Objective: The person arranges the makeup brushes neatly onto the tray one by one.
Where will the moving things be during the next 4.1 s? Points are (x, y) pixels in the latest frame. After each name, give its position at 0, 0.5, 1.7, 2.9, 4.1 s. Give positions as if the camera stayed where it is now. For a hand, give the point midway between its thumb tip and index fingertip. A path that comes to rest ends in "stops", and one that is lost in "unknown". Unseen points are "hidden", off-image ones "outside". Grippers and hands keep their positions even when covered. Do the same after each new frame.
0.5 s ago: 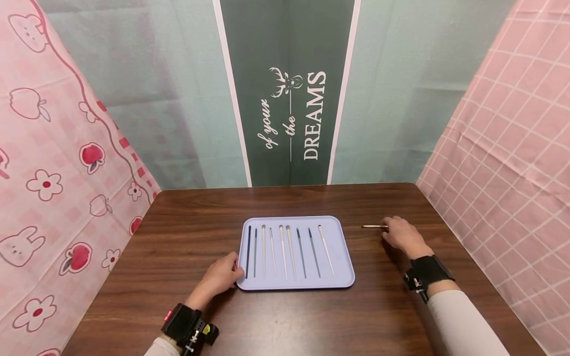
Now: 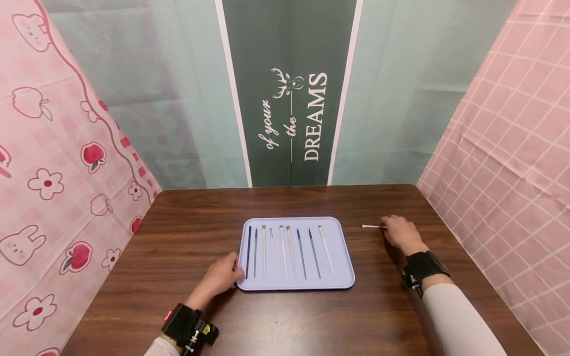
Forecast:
white-handled makeup brush: (378, 226) (377, 228) (347, 242) (334, 241) (333, 239)
right hand: (392, 232) (393, 233) (356, 240) (344, 250) (344, 249)

